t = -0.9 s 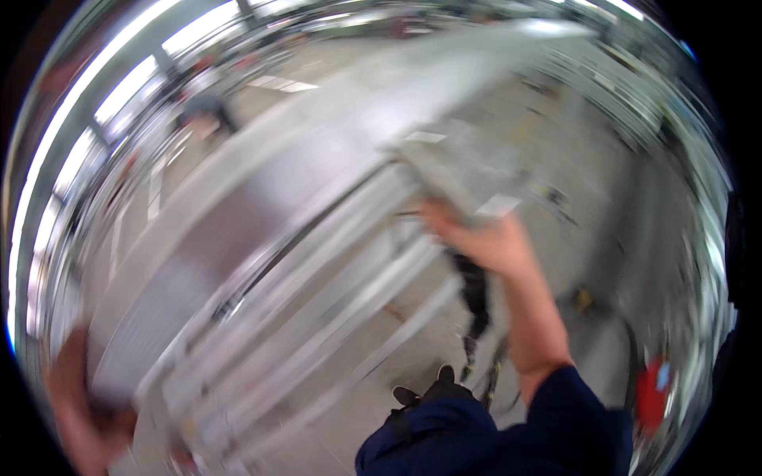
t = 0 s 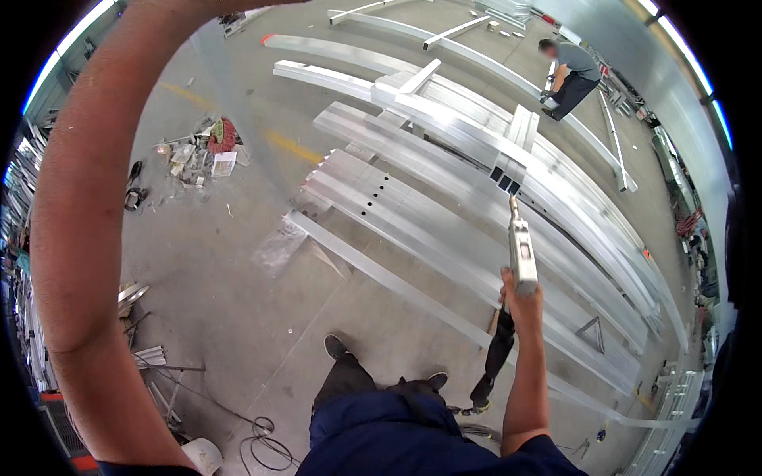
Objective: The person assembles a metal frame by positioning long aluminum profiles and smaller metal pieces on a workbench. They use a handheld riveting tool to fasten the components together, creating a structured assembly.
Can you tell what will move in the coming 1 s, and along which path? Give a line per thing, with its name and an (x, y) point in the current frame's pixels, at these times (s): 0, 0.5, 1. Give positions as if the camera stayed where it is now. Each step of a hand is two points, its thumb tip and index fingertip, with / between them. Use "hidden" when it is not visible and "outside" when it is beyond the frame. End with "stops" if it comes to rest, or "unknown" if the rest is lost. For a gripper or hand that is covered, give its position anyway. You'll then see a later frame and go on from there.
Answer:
long aluminum profile: (229, 89) (199, 82) (182, 79)
silver handheld tool with black hose: (522, 252) (435, 193) (403, 206)
right hand: (502, 270)/(509, 274) (428, 209)/(442, 202) (381, 231)/(395, 207)

